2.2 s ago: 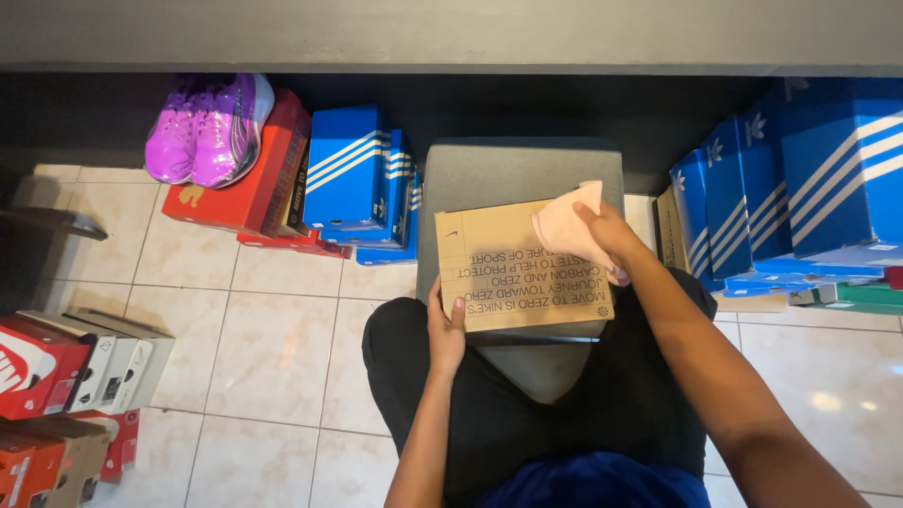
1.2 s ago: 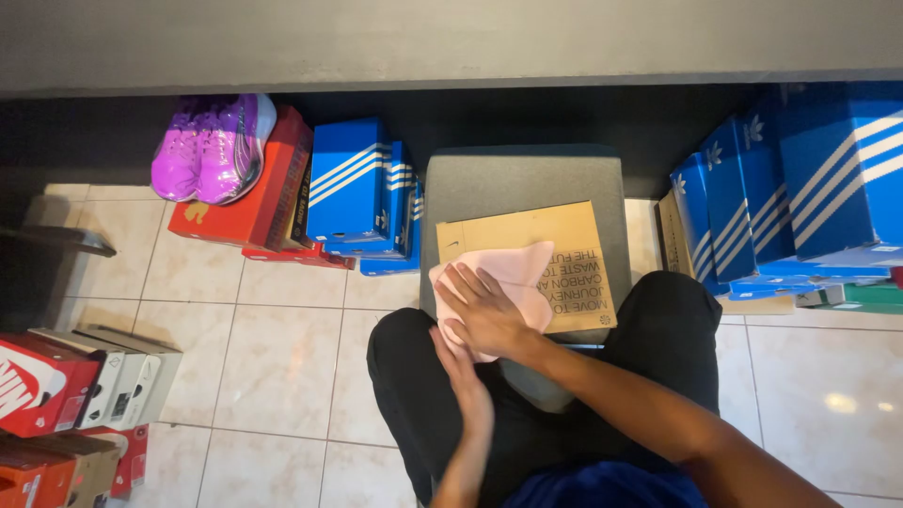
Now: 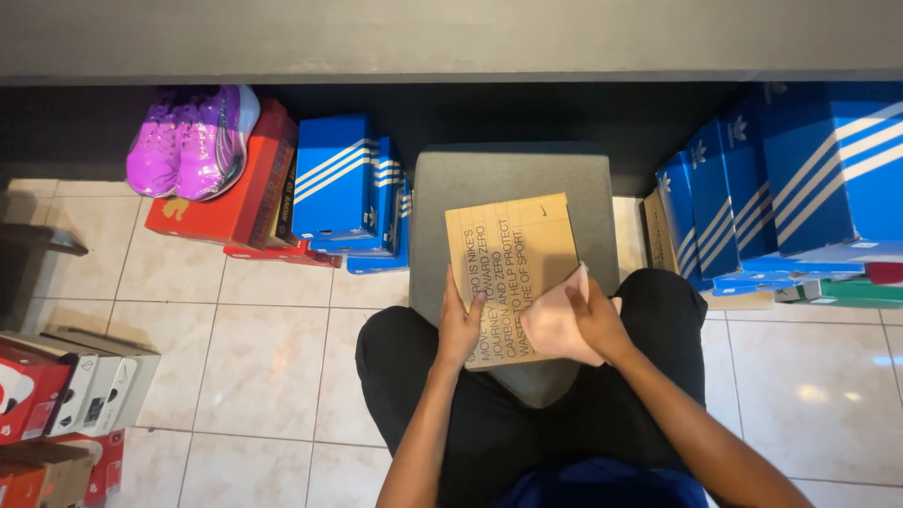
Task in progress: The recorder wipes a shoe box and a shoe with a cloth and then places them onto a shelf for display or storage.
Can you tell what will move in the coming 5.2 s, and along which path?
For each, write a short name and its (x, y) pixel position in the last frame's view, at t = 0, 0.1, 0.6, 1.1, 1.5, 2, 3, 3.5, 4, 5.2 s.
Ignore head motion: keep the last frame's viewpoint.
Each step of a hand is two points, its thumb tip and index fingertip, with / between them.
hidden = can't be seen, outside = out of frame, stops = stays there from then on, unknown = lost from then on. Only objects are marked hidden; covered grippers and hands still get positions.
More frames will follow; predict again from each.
brown Nike shoe box: (515, 281) (519, 282) (523, 283) (524, 289) (522, 282) (504, 261) (504, 264) (535, 268) (530, 270) (534, 283)
pink cloth: (562, 322) (561, 300) (555, 259) (570, 354) (583, 204) (575, 331) (595, 270) (479, 284) (576, 241) (692, 306)
left hand: (482, 294)/(449, 264) (482, 295)/(449, 264) (481, 293)/(449, 264) (480, 296)/(460, 267) (529, 390)/(510, 361) (449, 286)/(418, 265) (453, 291)/(423, 264) (420, 284)/(437, 269) (426, 287)/(447, 267) (444, 304)/(450, 268)
right hand: (566, 283)/(577, 276) (558, 268)/(567, 258) (545, 229)/(558, 229) (584, 325)/(580, 331) (614, 182)/(601, 199) (580, 302)/(592, 304) (594, 242)/(589, 241) (437, 321)/(429, 279) (530, 247)/(535, 205) (738, 310)/(745, 297)

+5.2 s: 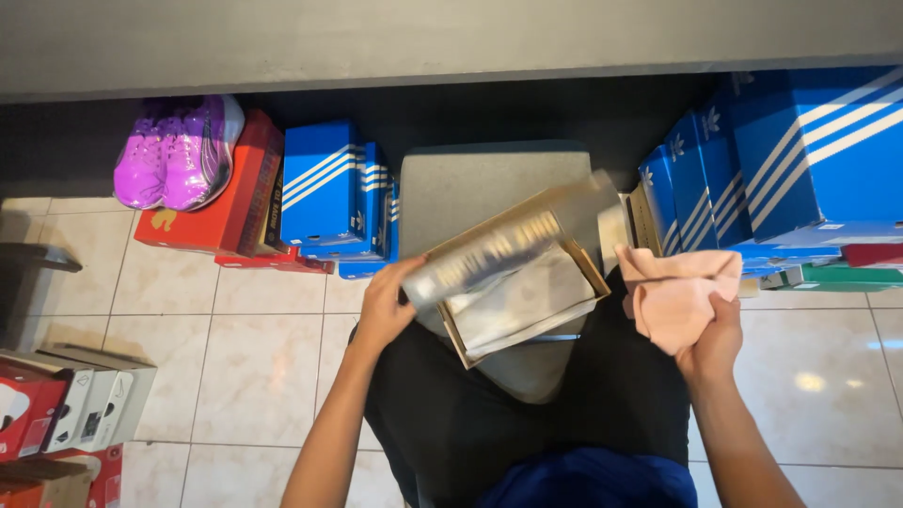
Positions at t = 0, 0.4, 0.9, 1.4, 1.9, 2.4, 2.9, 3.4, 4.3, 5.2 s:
brown Nike shoe box: (518, 275) (471, 280) (477, 282) (475, 286) (472, 288) (475, 292) (479, 291) (482, 290) (472, 290) (475, 285)
pink cloth: (676, 294) (623, 281) (437, 328) (445, 261) (433, 296) (381, 305) (426, 234) (461, 269) (404, 317) (394, 237)
multicolored pastel Nike sneaker: hidden (488, 278) (511, 284) (504, 308) (504, 293) (503, 297) (504, 309) (508, 319) (498, 296) (504, 290)
left hand: (431, 299)/(435, 263) (352, 279)/(366, 277) (379, 341)/(365, 327) (375, 345)/(366, 328) (374, 346)/(364, 327) (371, 348)/(365, 328) (378, 347)/(369, 328) (382, 346)/(371, 331) (372, 351)/(364, 331) (380, 352)/(366, 335)
right hand: (720, 295)/(726, 282) (647, 279)/(661, 265) (436, 333)/(408, 317) (441, 271)/(416, 248) (421, 320)/(396, 279) (377, 335)/(351, 330) (424, 245)/(397, 223) (445, 293)/(430, 252) (394, 353)/(374, 343) (382, 247)/(376, 212)

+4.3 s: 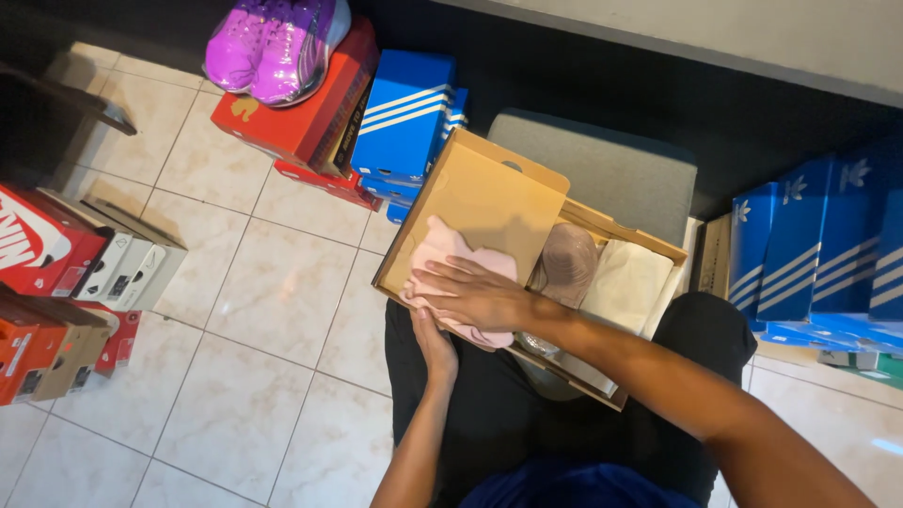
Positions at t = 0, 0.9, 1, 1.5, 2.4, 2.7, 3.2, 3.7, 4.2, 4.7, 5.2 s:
brown Nike shoe box: (531, 270) (529, 264) (527, 267) (528, 269) (533, 263) (530, 263) (530, 264) (523, 253) (607, 293) (603, 290) (559, 281)
pink cloth: (459, 281) (465, 195) (452, 212) (437, 255) (483, 295) (444, 277) (473, 193) (495, 277) (781, 340) (678, 235) outside
left hand: (416, 308)/(408, 285) (417, 309)/(404, 289) (419, 309)/(405, 290) (417, 309)/(407, 286) (425, 309)/(409, 290) (422, 309)/(405, 287) (427, 310)/(406, 285) (436, 311)/(410, 287) (590, 386)/(586, 347) (587, 395)/(577, 356) (475, 338)/(443, 314)
right hand: (441, 315)/(422, 300) (449, 203)/(452, 164) (431, 225)/(429, 182) (416, 283)/(401, 245) (480, 337)/(450, 293) (442, 307)/(407, 291) (461, 227)/(441, 185) (496, 297)/(487, 264) (823, 379)/(703, 389) (677, 270)/(715, 217) outside

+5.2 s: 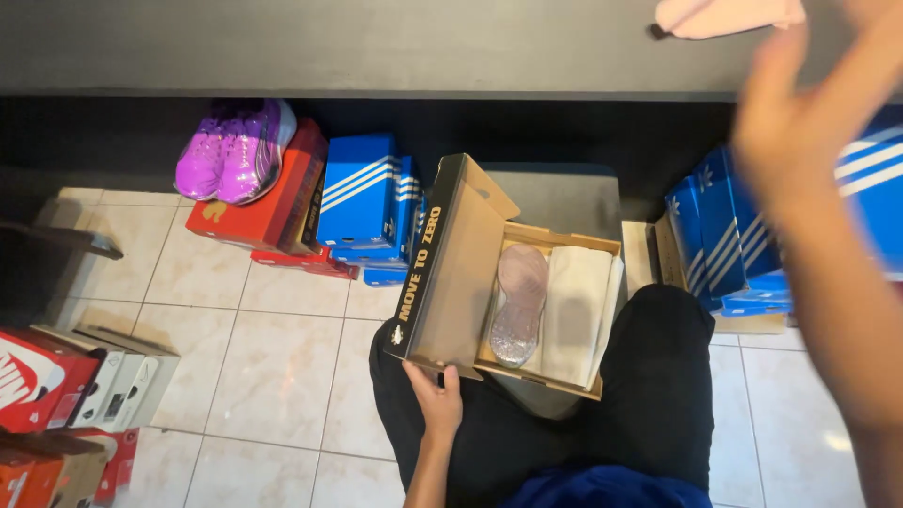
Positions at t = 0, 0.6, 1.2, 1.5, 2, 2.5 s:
brown Nike shoe box: (519, 294) (516, 286) (553, 297) (552, 270) (559, 267) (559, 267)
pink cloth: (727, 14) (727, 14) (727, 14) (727, 14) (727, 14) outside
multicolored pastel Nike sneaker: (518, 303) (515, 295) (815, 254) (813, 295) (552, 341) hidden
left hand: (450, 360)/(418, 343) (458, 363)/(440, 346) (535, 371)/(543, 344) (495, 324)/(517, 311) (594, 345)/(581, 303) unknown
right hand: (804, 18)/outside (522, 331)/(487, 328) (847, 284)/(871, 257) (881, 317)/(876, 270) (605, 296)/(581, 278) (701, 28)/outside

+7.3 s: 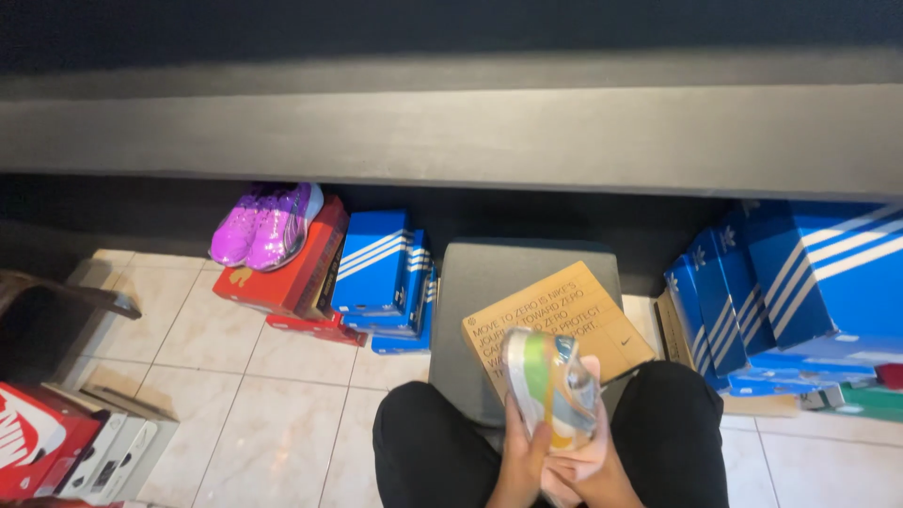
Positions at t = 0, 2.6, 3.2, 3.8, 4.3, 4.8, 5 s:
brown Nike shoe box: (559, 334) (541, 361) (550, 342) (545, 342) (537, 320) (539, 330) (548, 331)
pink cloth: (578, 449) (779, 298) (544, 315) (624, 376) (576, 268) (486, 295) (502, 361)
multicolored pastel Nike sneaker: (550, 389) outside stops
left hand: (540, 419)/(512, 382) (493, 389)/(464, 364) (495, 423)/(492, 406) (489, 385)/(471, 361) (484, 374)/(465, 349) (469, 371)/(461, 347) (414, 368)/(408, 349)
right hand: (583, 497)/(599, 427) (790, 264)/(779, 261) (499, 349)/(496, 308) (598, 352)/(618, 363) (563, 246)/(580, 258) (444, 329)/(453, 312) (476, 429)/(463, 395)

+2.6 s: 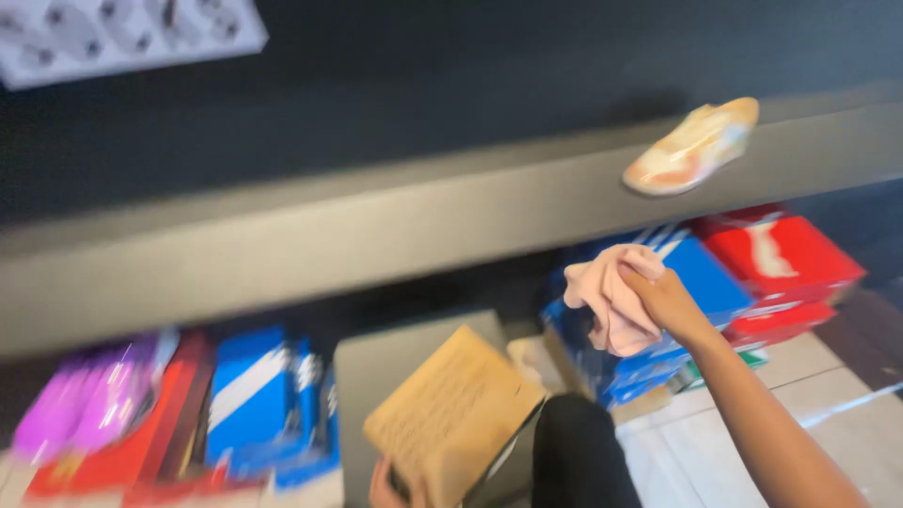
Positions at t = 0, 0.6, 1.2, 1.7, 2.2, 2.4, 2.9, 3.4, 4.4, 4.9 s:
brown Nike shoe box: (454, 418) (459, 394) (455, 396) (443, 376) (445, 387) (453, 385) (453, 378) (462, 424) (450, 405) (456, 414)
pink cloth: (615, 296) (444, 371) (534, 401) (465, 312) (386, 369) (419, 432) (517, 347) (520, 387) (507, 356) (557, 399)
left hand: (418, 465)/(383, 449) (430, 502)/(424, 482) (413, 463)/(389, 444) (405, 453)/(379, 433) (389, 456)/(375, 432) (327, 477)/(317, 458) (394, 376)/(380, 353) (422, 462)/(412, 465) (414, 475)/(380, 456) (401, 444)/(384, 425)
right hand: (612, 268)/(606, 265) (412, 421)/(398, 379) (504, 388)/(527, 390) (446, 297)/(467, 301) (350, 421)/(357, 398) outside/(388, 485) (483, 376)/(484, 337) (509, 386)/(513, 373) (491, 355)/(518, 363) (556, 357)/(564, 360)

